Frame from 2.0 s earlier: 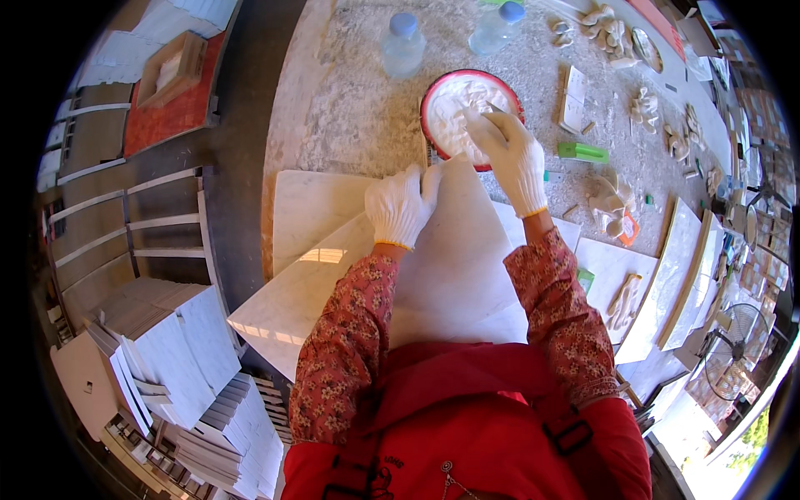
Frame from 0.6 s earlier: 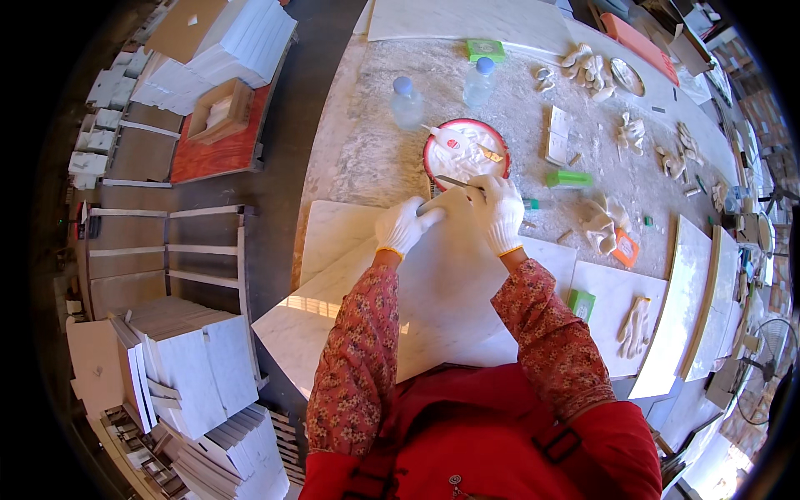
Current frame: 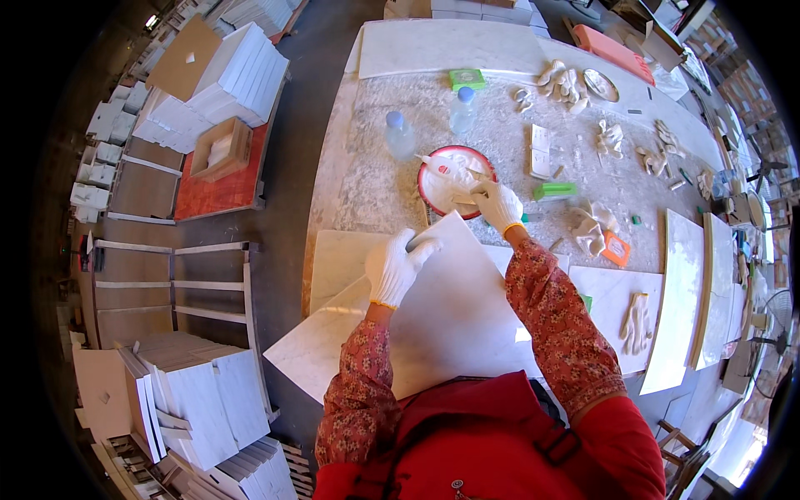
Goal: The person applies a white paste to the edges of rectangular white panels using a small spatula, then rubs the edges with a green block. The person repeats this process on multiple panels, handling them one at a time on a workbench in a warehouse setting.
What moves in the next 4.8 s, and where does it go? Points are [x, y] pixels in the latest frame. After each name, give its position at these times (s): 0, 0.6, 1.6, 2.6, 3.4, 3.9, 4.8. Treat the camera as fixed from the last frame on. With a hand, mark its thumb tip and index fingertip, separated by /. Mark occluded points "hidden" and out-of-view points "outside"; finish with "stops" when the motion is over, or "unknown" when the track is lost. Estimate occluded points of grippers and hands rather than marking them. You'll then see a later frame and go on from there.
white marble panel: [431, 310] [403, 346] [380, 375] [385, 367] [393, 346] [386, 355] [382, 375]
flat metal spatula blade: [468, 197] [456, 244] [408, 325] [453, 222] hidden hidden [429, 261]
small white glue bottle with red label: [441, 167] [441, 167] [441, 167] [441, 167] [457, 178] [447, 190] [429, 332]
left hand: [435, 246]/[416, 250] [388, 306]/[370, 310] [377, 343]/[359, 340] [375, 335]/[358, 338] [379, 316]/[369, 322] [390, 308]/[378, 306] [381, 343]/[365, 333]
right hand: [476, 194]/[474, 192] [481, 246]/[472, 245] [444, 318]/[440, 308] [478, 220]/[475, 215] [444, 172]/[454, 164] [448, 200]/[449, 181] [443, 309]/[432, 296]

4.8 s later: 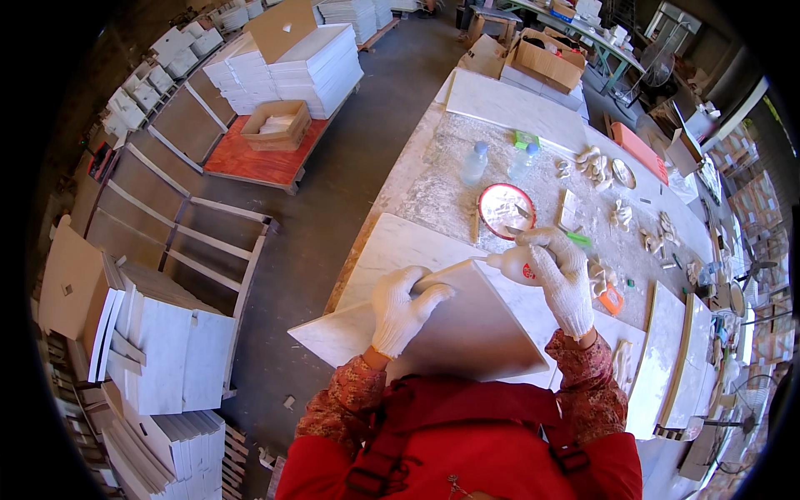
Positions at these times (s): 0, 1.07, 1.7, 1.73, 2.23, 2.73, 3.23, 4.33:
white marble panel: [438, 325] [437, 329] [437, 329] [437, 329] [437, 326] [434, 320] [432, 312] [413, 312]
small white glue bottle with red label: [518, 265] [517, 266] [517, 265] [517, 265] [521, 259] [530, 225] [500, 202] [501, 200]
left hand: [451, 291]/[432, 285] [450, 292]/[429, 287] [452, 291]/[429, 287] [452, 292]/[429, 287] [451, 291]/[429, 286] [453, 284]/[432, 287] [456, 263]/[439, 267] [381, 287]/[367, 294]
right hand: [531, 249]/[521, 243] [529, 250]/[522, 244] [529, 248]/[522, 241] [529, 248]/[522, 241] [533, 243]/[525, 237] [546, 214]/[533, 206] [498, 201]/[501, 205] [510, 286]/[509, 288]

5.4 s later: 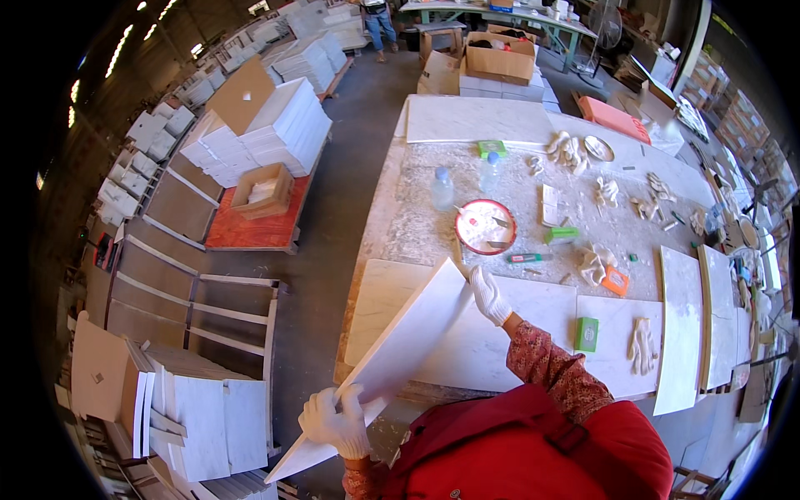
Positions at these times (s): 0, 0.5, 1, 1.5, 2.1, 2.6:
white marble panel: [394, 356] [409, 346] [413, 340] stops
left hand: [349, 386]/[339, 396] [352, 384]/[347, 388] [370, 376]/[357, 384] stops
right hand: [467, 270]/[467, 276] [497, 243]/[499, 242] [506, 235]/[505, 236] [512, 230]/[511, 230] [521, 236]/[516, 233] [523, 236]/[519, 231]

